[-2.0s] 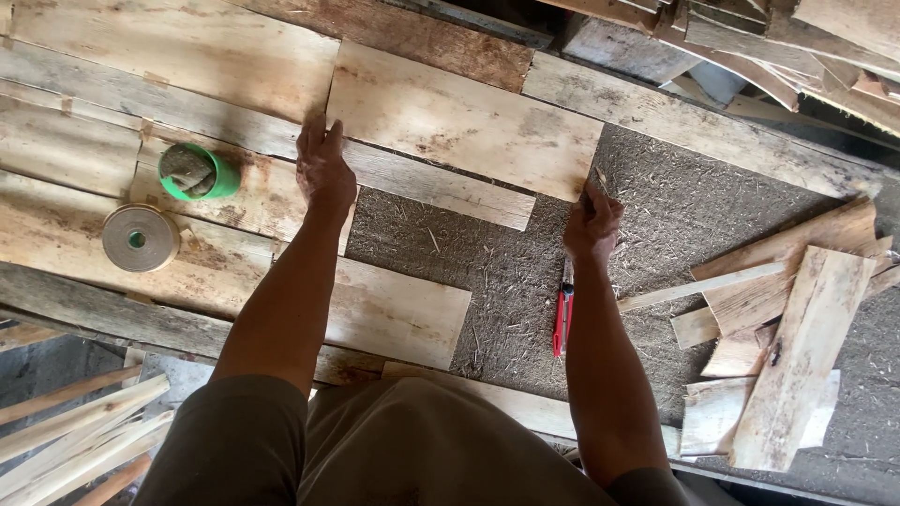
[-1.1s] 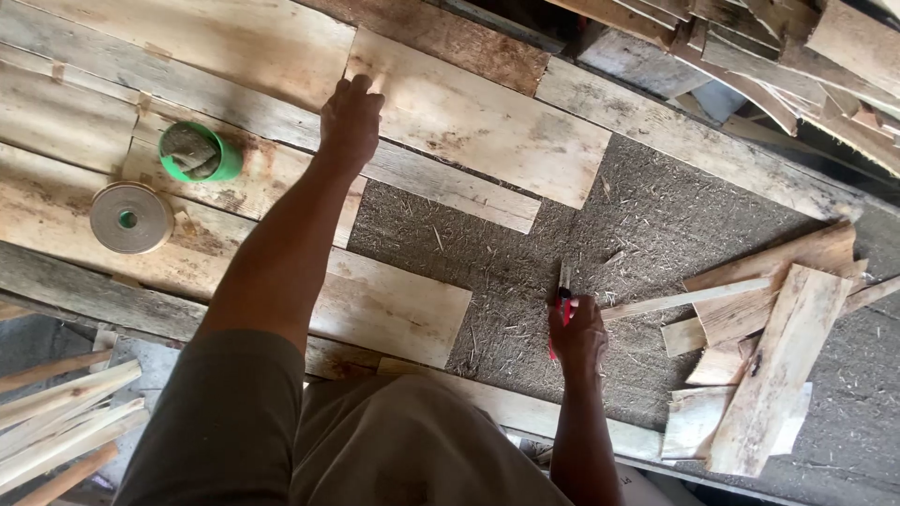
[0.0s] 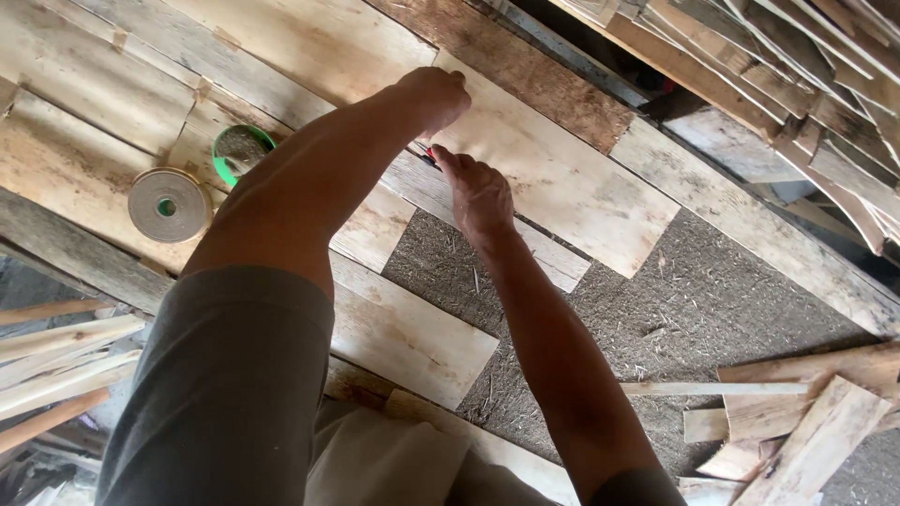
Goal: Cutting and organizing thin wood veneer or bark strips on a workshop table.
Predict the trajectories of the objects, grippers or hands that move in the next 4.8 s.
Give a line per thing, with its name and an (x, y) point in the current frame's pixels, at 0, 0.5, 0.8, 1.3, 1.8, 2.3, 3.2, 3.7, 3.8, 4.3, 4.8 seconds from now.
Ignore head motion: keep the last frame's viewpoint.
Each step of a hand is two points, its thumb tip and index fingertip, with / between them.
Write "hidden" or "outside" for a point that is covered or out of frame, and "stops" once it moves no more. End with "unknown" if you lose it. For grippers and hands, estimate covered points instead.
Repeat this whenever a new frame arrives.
red utility knife: (437, 157) (432, 156) (434, 153) (436, 159) (457, 171) (476, 182) (531, 205) (430, 148) (429, 147) (426, 146) (447, 159)
left hand: (416, 130)/(436, 110) (423, 132)/(446, 107) (425, 137)/(443, 111) (425, 132)/(449, 112) (418, 127)/(440, 111) (424, 123)/(442, 107) (424, 119)/(441, 103) (420, 128)/(451, 102) (417, 127)/(455, 101) (420, 131)/(451, 105) (426, 121)/(441, 106)
right hand: (464, 174)/(438, 145) (459, 175)/(432, 144) (450, 165)/(430, 142) (460, 174)/(435, 148) (489, 187)/(455, 161) (512, 195)/(476, 174) (546, 211)/(527, 190) (470, 163)/(435, 139) (469, 163)/(434, 140) (460, 162)/(429, 137) (478, 172)/(448, 150)

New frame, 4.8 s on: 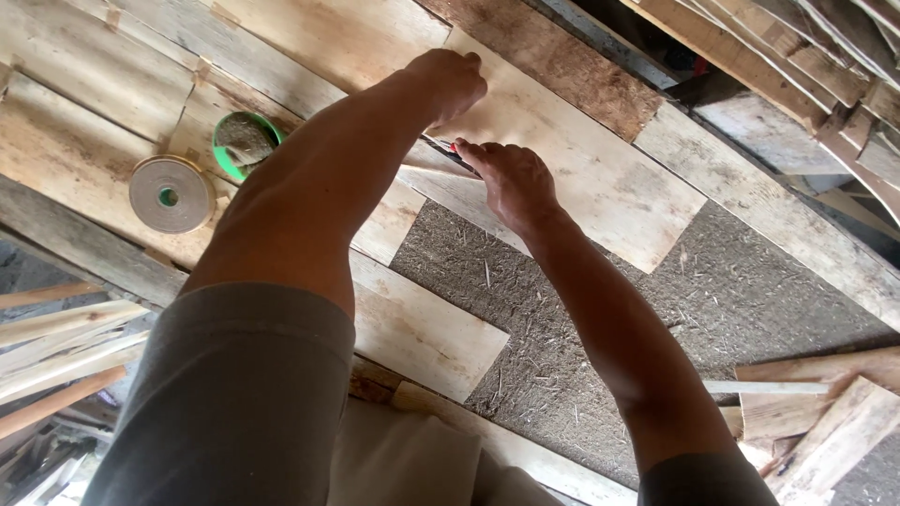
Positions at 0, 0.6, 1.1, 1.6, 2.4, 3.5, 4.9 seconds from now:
red utility knife: (461, 150) (487, 166) (510, 182) (539, 197) (575, 226) (565, 320) (489, 275)
right hand: (493, 163)/(462, 139) (521, 180)/(481, 156) (546, 193)/(508, 169) (579, 221)/(539, 191) (601, 233)/(570, 220) (566, 329)/(557, 317) (493, 266)/(496, 265)

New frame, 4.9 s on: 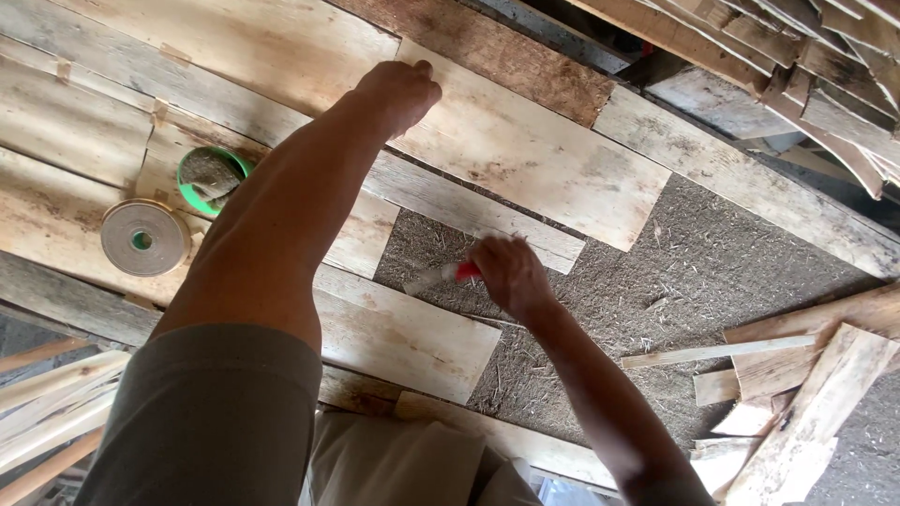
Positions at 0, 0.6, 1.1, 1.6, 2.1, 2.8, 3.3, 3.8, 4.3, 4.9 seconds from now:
red utility knife: (467, 270) (437, 165) (412, 148) (414, 147) (416, 148) (446, 161) (534, 171) (531, 301) (482, 253) (516, 292)
short veneer sliver: (472, 318) (472, 318) (472, 318) (472, 318) (472, 318) (472, 318) (472, 318) (472, 318) (489, 259) (498, 299)
long thin veneer sliver: (485, 318) (485, 318) (485, 318) (485, 318) (485, 318) (485, 318) (485, 318) (485, 318) (485, 318) (547, 325)
left hand: (392, 119)/(411, 97) (389, 124)/(408, 99) (393, 125)/(423, 91) (387, 122)/(418, 91) (388, 124)/(412, 93) (389, 114)/(408, 91) (387, 102)/(405, 88) (401, 71)/(404, 68) (393, 92)/(395, 76) (382, 95)/(399, 68)
right hand: (470, 260)/(473, 259) (473, 172)/(439, 153) (448, 159)/(414, 135) (455, 161)/(417, 134) (453, 163)/(420, 135) (479, 174)/(449, 149) (538, 180)/(525, 162) (526, 299)/(529, 301) (477, 259)/(478, 260) (519, 290)/(517, 278)

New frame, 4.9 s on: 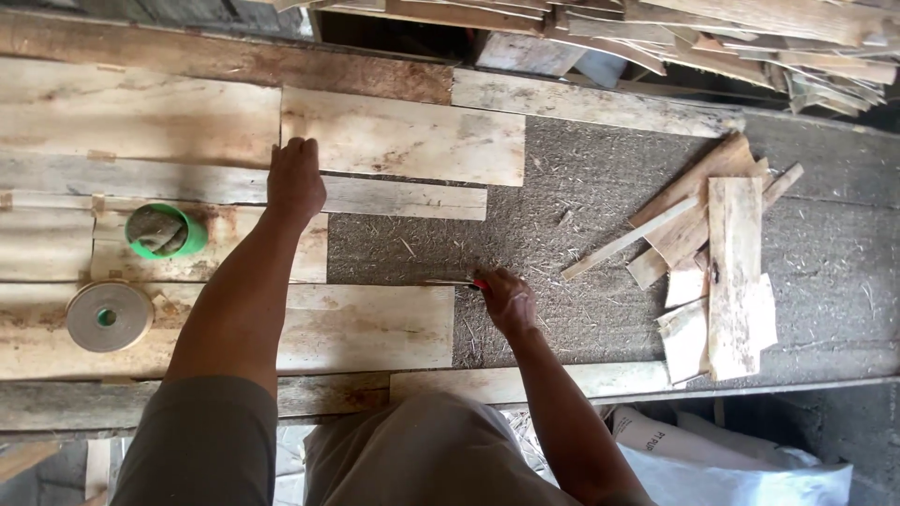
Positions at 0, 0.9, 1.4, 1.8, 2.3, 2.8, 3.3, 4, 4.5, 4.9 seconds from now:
red utility knife: (481, 285) (649, 290) (619, 270) (569, 292) (578, 272) (588, 227) (558, 233) (551, 197) (533, 222) (584, 212)
narrow pale veneer strip: (630, 238) (630, 238) (649, 227) (564, 253) (549, 240) (539, 235) (534, 235) (529, 237) (537, 236) (577, 234)
short veneer sliver: (450, 282) (671, 311) stops
long thin veneer sliver: (495, 284) (693, 338) (650, 328) stops
left hand: (307, 174)/(312, 150) (413, 382)/(402, 354) (429, 406)/(412, 380) (508, 363)/(505, 332) (518, 325)/(538, 298) (520, 316)/(537, 298) (518, 314)/(530, 300) (520, 317)/(525, 301) (524, 312)/(531, 301) (532, 298)/(529, 266)
right hand: (482, 282)/(478, 274) (633, 290)/(645, 290) (603, 268)/(605, 272) (554, 298)/(553, 299) (579, 276)/(573, 266) (577, 234)/(581, 214) (559, 242)/(552, 228) (548, 223)/(540, 194) (559, 240)/(522, 225) (592, 237)/(573, 227)

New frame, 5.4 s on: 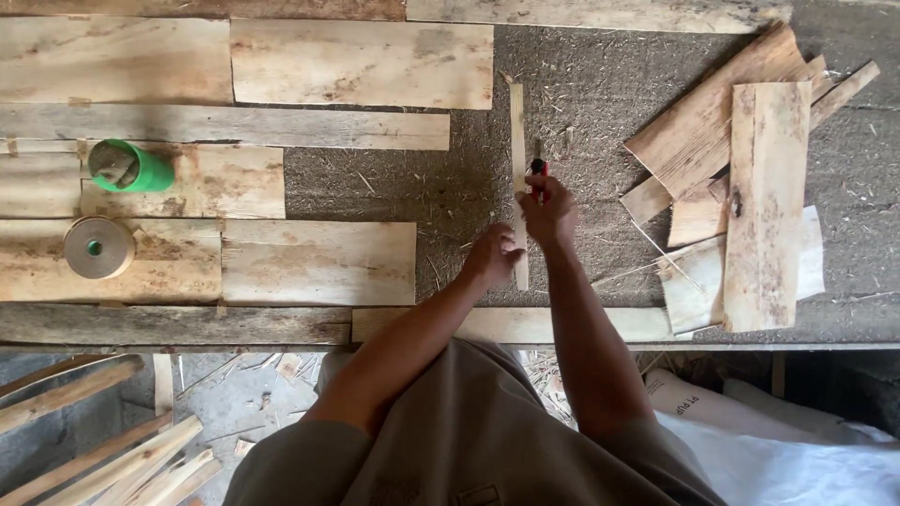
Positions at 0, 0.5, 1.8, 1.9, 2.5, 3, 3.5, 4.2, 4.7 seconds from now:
red utility knife: (539, 179) (539, 169) (511, 132) stops
left hand: (525, 253)/(515, 234) (494, 255)/(500, 244) (500, 263)/(516, 230) (500, 257)/(513, 223) (490, 262)/(509, 227) (492, 255)/(514, 224) stops
right hand: (522, 192)/(527, 182) (529, 188)/(525, 180) (519, 170)/(517, 114) (519, 171)/(518, 116) (518, 168)/(517, 119) (517, 170)/(514, 119) (517, 172)/(515, 120) (521, 158)/(512, 120) (518, 161)/(508, 125)

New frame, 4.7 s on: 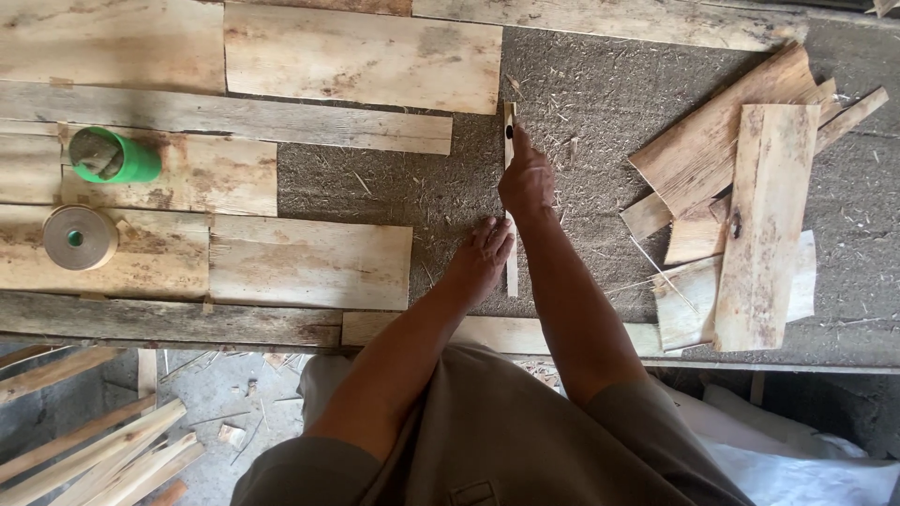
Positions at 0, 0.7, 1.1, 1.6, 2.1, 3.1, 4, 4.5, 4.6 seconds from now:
red utility knife: (512, 136) (512, 150) (512, 164) (515, 177) (515, 156) (514, 159) (517, 184) (519, 197) (520, 197)
right hand: (524, 165)/(515, 127) (525, 178)/(517, 141) (524, 199)/(523, 155) (528, 197)/(519, 167) (521, 181)/(520, 145) (528, 178)/(522, 151) (528, 205)/(521, 174) (533, 226)/(526, 187) (535, 223)/(526, 186)

